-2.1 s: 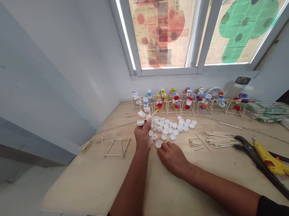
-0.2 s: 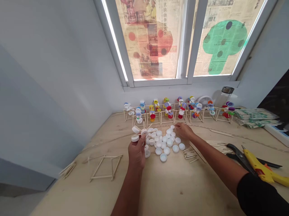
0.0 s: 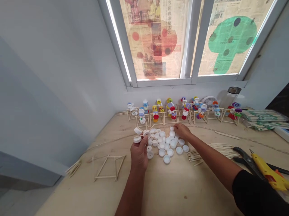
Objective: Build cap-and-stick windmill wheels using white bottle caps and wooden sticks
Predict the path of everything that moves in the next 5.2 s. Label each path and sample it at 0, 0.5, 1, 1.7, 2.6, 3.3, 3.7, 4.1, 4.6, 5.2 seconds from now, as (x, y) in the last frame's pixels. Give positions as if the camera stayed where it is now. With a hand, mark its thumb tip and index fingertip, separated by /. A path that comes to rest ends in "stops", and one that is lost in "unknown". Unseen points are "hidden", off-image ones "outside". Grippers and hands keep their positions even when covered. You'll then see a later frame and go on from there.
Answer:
white cap-and-stick windmill wheel: (145, 133) (144, 133) (143, 134) (145, 134) (172, 178) (160, 169) (161, 171) (160, 172) (157, 174) (154, 176)
white bottle cap: hidden hidden hidden hidden (183, 150) (183, 149) (183, 149) (180, 152) (173, 167) (169, 173)
left hand: (148, 136)/(145, 135) (146, 136)/(143, 136) (145, 136)/(142, 136) (148, 136)/(145, 136) (172, 176)/(173, 171) (160, 168)/(161, 163) (161, 172)/(160, 169) (160, 174)/(159, 170) (155, 175)/(156, 170) (153, 176)/(153, 171)
right hand: (172, 131)/(173, 128) (163, 131)/(163, 128) (180, 135)/(180, 132) (182, 144)/(182, 141) (186, 164)/(182, 166) (187, 155)/(183, 154) (183, 151)/(185, 149) (180, 154)/(181, 151) (174, 170)/(174, 166) (180, 146)/(180, 142)

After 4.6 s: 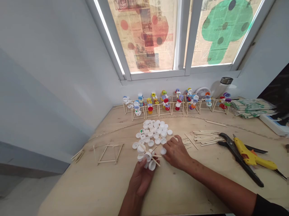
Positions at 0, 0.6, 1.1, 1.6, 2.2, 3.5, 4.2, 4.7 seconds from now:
white cap-and-stick windmill wheel: (148, 157) (146, 158) (144, 158) (148, 163) (142, 162) (150, 140) (158, 145) (166, 150)
white bottle cap: (170, 132) (171, 132) (166, 149) (163, 158) (173, 151) (169, 147) hidden hidden
white bottle cap: (163, 151) (159, 155) stops
left hand: (147, 158)/(148, 154) (145, 159)/(145, 155) (143, 158)/(143, 154) (146, 163)/(148, 161) (142, 162)/(144, 157) (154, 144)/(152, 138) (160, 148)/(157, 142) (167, 156)/(167, 147)
right hand: (164, 153)/(165, 151) (172, 134)/(172, 131) (169, 152)/(167, 147) (165, 164)/(163, 157) (172, 155)/(170, 150) (169, 152)/(165, 142) (172, 148)/(167, 142) (170, 153)/(170, 151)

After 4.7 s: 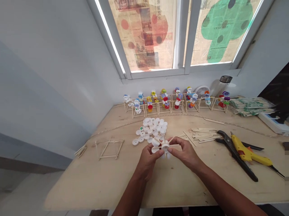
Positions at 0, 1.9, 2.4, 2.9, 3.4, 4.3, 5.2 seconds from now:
white cap-and-stick windmill wheel: (164, 146) (149, 143) (149, 144) (150, 144) (150, 144) (150, 144) (147, 142)
yellow hot glue gun: (241, 149) (221, 145) (175, 151) (173, 150) (174, 149) (176, 148) (219, 147)
left hand: (165, 151)/(164, 143) (149, 146)/(146, 140) (151, 147)/(147, 140) (153, 148)/(148, 140) (152, 148)/(148, 140) (151, 148)/(148, 140) (148, 145)/(143, 139)
right hand: (167, 148)/(167, 147) (214, 148)/(215, 145) (173, 156)/(178, 163) (172, 155)/(177, 162) (172, 153)/(178, 160) (174, 152)/(180, 158) (217, 151)/(216, 146)

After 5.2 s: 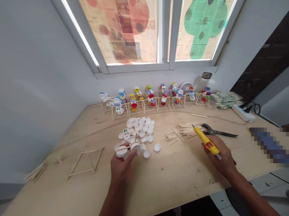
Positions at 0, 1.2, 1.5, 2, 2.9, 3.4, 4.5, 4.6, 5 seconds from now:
white cap-and-stick windmill wheel: (133, 147) (129, 150) (129, 150) (135, 150) (140, 151) (138, 151) (134, 156) (135, 156) (123, 150)
yellow hot glue gun: (207, 142) (223, 139) stops
white bottle cap: (157, 148) (157, 148) (157, 148) (159, 144) (151, 149) (150, 149) (148, 154) (148, 154) (135, 144)
left hand: (135, 150)/(129, 144) (128, 152)/(126, 149) (129, 152)/(126, 147) (135, 154)/(133, 146) (140, 154)/(138, 146) (137, 156)/(136, 147) (132, 161)/(135, 149) (133, 160)/(134, 149) (120, 152)/(119, 149)
right hand: (205, 146)/(204, 140) (180, 150)/(176, 144) (158, 151)/(155, 148) (161, 148)/(156, 142) (152, 152)/(147, 147) (154, 157)/(150, 144) (148, 161)/(144, 149) (148, 161)/(145, 148) (158, 160)/(154, 150)

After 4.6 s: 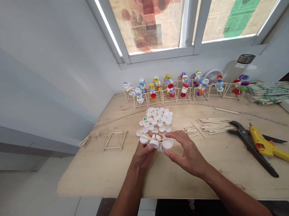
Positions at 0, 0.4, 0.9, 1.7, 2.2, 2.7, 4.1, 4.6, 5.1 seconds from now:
white cap-and-stick windmill wheel: (154, 143) (143, 136) (149, 137) (159, 138) (160, 138) (159, 137) (159, 143) stops
yellow hot glue gun: (261, 142) (261, 142) (261, 142) (262, 145) (260, 142) (232, 150) (193, 149) stops
white bottle cap: (168, 143) (154, 132) (162, 134) (172, 139) (171, 138) (169, 133) hidden hidden hidden
white bottle cap: (164, 144) (164, 144) (168, 145) (175, 146) stops
left hand: (153, 147)/(154, 136) (141, 138)/(140, 134) (148, 140)/(147, 132) (159, 142)/(155, 134) (161, 142)/(156, 134) (162, 140)/(157, 133) (161, 143)/(160, 137) stops
right hand: (167, 151)/(164, 137) (176, 151)/(172, 141) (170, 147)/(168, 146) (257, 151)/(252, 139) (269, 150)/(263, 142) (212, 155)/(213, 152) (183, 149)/(192, 156) stops

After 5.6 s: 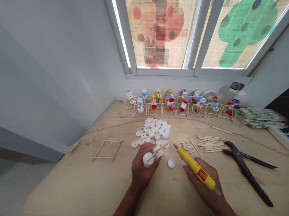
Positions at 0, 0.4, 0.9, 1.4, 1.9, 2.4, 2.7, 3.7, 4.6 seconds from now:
white cap-and-stick windmill wheel: (155, 153) (154, 149) (152, 151) (151, 151) (154, 151) (157, 153) (159, 156) (162, 158) (168, 166)
yellow hot glue gun: (196, 168) (253, 172) (257, 166) (254, 166) (255, 169) stops
white bottle cap: hidden (167, 149) (163, 148) (163, 147) (166, 150) (169, 155) (170, 157) hidden hidden
white bottle cap: (171, 163) (171, 163) (171, 163) (171, 163) (173, 162) (186, 154) (181, 152) (174, 154) (175, 162)
left hand: (158, 157)/(156, 149) (155, 153)/(153, 146) (151, 151)/(150, 150) (149, 153)/(149, 146) (153, 155)/(151, 146) (157, 158)/(155, 148) (160, 160)/(158, 149) (163, 164)/(161, 154) (170, 172)/(169, 161)
right hand: (187, 167)/(195, 176) (241, 171)/(243, 167) (258, 169)/(259, 168) (269, 180)/(263, 167) (175, 169)/(173, 159) (185, 159)/(180, 151) (182, 157)/(178, 147) (174, 160)/(170, 152) (176, 168)/(173, 159)

